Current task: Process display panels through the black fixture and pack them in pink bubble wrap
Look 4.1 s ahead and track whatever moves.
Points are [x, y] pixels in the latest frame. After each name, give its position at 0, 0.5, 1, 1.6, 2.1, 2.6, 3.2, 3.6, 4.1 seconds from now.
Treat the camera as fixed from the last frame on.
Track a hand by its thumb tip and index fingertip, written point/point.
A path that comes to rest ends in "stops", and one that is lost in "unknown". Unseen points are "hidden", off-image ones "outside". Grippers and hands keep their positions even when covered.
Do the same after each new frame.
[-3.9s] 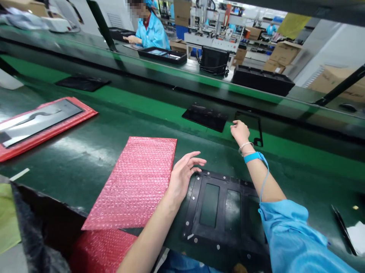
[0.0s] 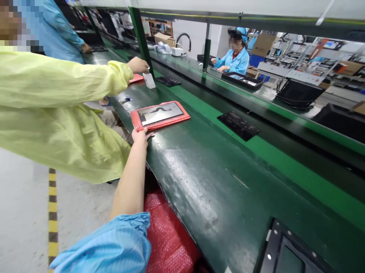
black display panel with silver back: [161, 114] [161, 114] [193, 148] [282, 216] [251, 184] [323, 221] outside outside outside
pink bubble wrap bag: [161, 117] [161, 118] [187, 154] [244, 209] [240, 191] stops
left hand: [146, 128]/[140, 123] [155, 125]/[152, 126] [199, 170]/[188, 171] [245, 235]/[230, 221] [236, 171]/[227, 166] unknown

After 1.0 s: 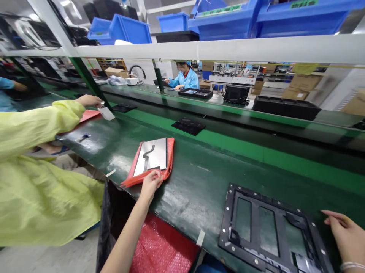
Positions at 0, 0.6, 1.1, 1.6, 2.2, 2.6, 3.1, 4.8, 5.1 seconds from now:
black display panel with silver back: [152, 156] [201, 172] [200, 168] [238, 171] [322, 178] [296, 227] [284, 229] [273, 223] [265, 222]
pink bubble wrap bag: [151, 164] [196, 185] [200, 177] stops
left hand: [167, 174]/[158, 179] [200, 200]/[194, 199] [196, 164]/[188, 162] unknown
right hand: [333, 219]/[326, 217] [337, 218]/[327, 213] [340, 218]/[324, 211] [325, 216]/[314, 205] [354, 216]/[336, 199] [331, 230]/[332, 227] [314, 230]/[319, 228] unknown

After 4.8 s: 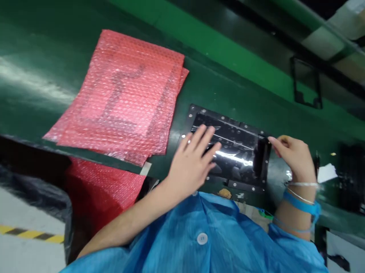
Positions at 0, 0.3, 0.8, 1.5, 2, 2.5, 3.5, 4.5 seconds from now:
black display panel with silver back: [228, 150] [226, 146] [242, 148] [271, 149] [262, 142] [244, 113] outside outside
thin black plastic bezel: [306, 82] [306, 82] [306, 82] [306, 82] [306, 82] [306, 82] [306, 82] [246, 42]
left hand: [214, 164]/[221, 149] [249, 196]/[257, 179] [248, 156]/[252, 142] [244, 124]/[248, 113] [215, 98]/[200, 110] [188, 74]/[186, 89] [168, 70]/[176, 71] [179, 89]/[169, 71]

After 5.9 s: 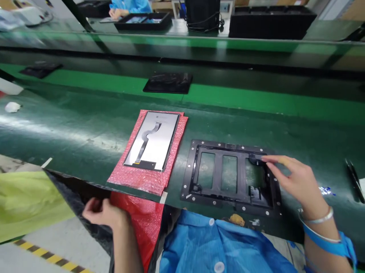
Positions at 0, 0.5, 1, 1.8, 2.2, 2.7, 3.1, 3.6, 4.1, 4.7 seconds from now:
black display panel with silver back: [152, 140] [156, 140] [152, 136] [219, 158] [254, 170] [241, 178] [241, 178] [241, 177] [239, 174] [228, 170]
left hand: [110, 195]/[99, 194] [145, 142]/[138, 142] [134, 138]/[126, 143] [192, 165]/[195, 138] [194, 174]/[194, 152] [202, 181]/[200, 155] [202, 181]/[202, 157] [204, 180]/[207, 164] [203, 180]/[207, 163] [265, 222]/[271, 200]
right hand: [270, 166]/[263, 162] [287, 157]/[279, 154] [289, 156]/[283, 153] unknown

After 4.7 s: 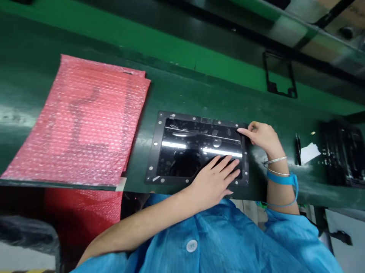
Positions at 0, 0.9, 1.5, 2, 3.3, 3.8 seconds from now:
black display panel with silver back: [200, 149] [209, 146] [209, 145] [198, 120] [201, 11] outside
thin black plastic bezel: [280, 74] [280, 74] [280, 74] [280, 74] [280, 74] [243, 40]
left hand: [232, 193]/[238, 173] [215, 129]/[212, 117] [166, 112]/[162, 121] [135, 100]/[144, 106] [155, 18]/[144, 4] [208, 72]/[217, 66]
right hand: [236, 129]/[249, 136] [245, 120]/[246, 128] [250, 119]/[246, 134] [238, 130]/[232, 135] [243, 125]/[233, 121] [241, 127]/[231, 123]

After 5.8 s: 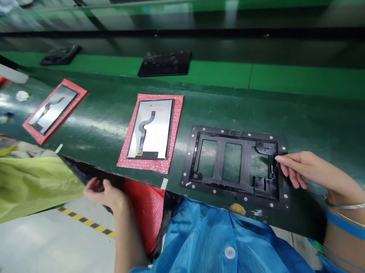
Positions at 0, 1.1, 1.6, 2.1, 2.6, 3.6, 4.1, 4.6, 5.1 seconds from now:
black display panel with silver back: [152, 129] [146, 124] [204, 134] [278, 120] [246, 166] [249, 165] [247, 165] [236, 160] [229, 159]
right hand: [274, 156]/[287, 176] [279, 147]/[285, 162] [230, 172]/[215, 163] [326, 144]/[324, 145] [274, 159]/[277, 155] [270, 160]/[276, 155] [271, 156]/[277, 158] [283, 135]/[298, 148] [267, 137]/[290, 145]

